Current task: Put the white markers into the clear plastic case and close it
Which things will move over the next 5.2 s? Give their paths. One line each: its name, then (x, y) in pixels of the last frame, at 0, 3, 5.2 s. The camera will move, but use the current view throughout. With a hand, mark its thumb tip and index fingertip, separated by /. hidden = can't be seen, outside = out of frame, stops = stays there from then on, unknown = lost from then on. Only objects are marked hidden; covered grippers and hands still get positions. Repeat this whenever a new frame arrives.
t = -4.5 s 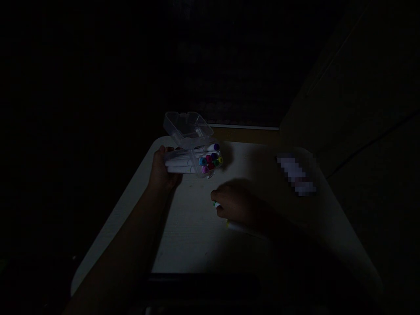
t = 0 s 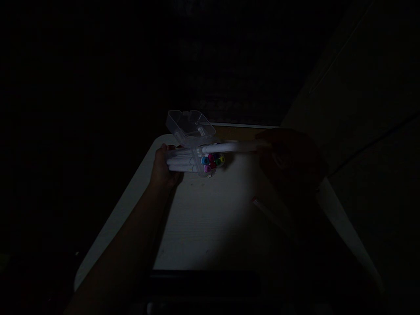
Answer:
clear plastic marker case: (189, 157) (188, 156) (206, 150)
white marker with yellow cap: (228, 148) hidden (227, 135)
white marker with orange cap: (274, 219) hidden (219, 136)
left hand: (163, 141)/(172, 146) (164, 143)/(171, 147) (195, 169)/(196, 147)

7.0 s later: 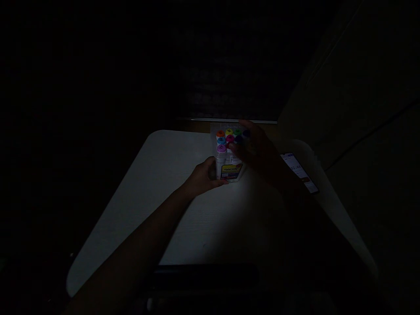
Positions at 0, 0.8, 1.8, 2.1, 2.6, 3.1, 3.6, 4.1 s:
right hand: (231, 147)/(236, 122) (229, 144)/(238, 122) (230, 145)/(237, 121) (231, 147)/(237, 119) (232, 151)/(244, 110) (231, 148)/(243, 118) (231, 147)/(243, 108) (232, 150)/(237, 122)

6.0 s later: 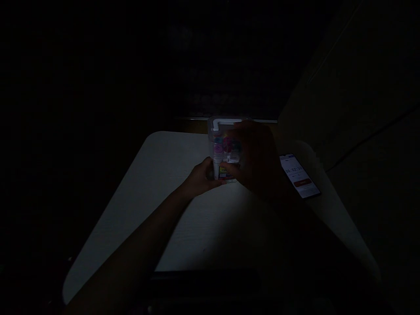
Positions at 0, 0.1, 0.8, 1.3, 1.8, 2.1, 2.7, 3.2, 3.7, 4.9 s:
right hand: (225, 160)/(224, 135) (227, 159)/(224, 136) (232, 160)/(224, 136) (234, 160)/(219, 135) (234, 158)/(215, 135) (233, 163)/(220, 136) (235, 153)/(222, 140) (234, 153)/(227, 136) (235, 152)/(225, 138) (236, 149)/(223, 139)

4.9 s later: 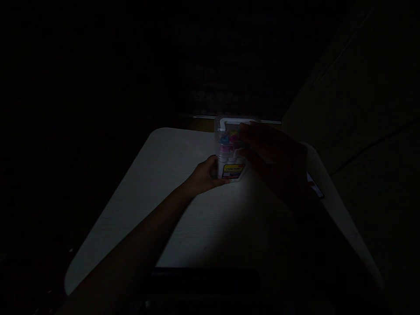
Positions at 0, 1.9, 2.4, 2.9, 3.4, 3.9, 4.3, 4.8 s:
smartphone: (315, 186) hidden (297, 160) (306, 164) stops

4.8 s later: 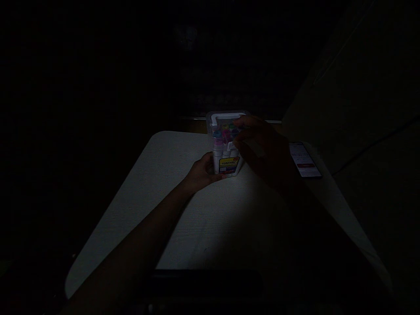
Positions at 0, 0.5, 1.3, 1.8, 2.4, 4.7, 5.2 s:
clear plastic marker case: (227, 148) (227, 148) (228, 148) (228, 148) (229, 151) (233, 159) (233, 158)
left hand: (228, 177)/(220, 157) (227, 177)/(222, 157) (227, 177)/(222, 157) (227, 178)/(223, 158) (227, 182)/(225, 162) (229, 186)/(228, 165) (229, 186)/(228, 164)
right hand: (238, 140)/(230, 143) (231, 154)/(234, 155) (237, 156)/(237, 164) (240, 155)/(230, 142) (247, 145)/(240, 115) (249, 150)/(244, 141) (251, 151)/(244, 143)

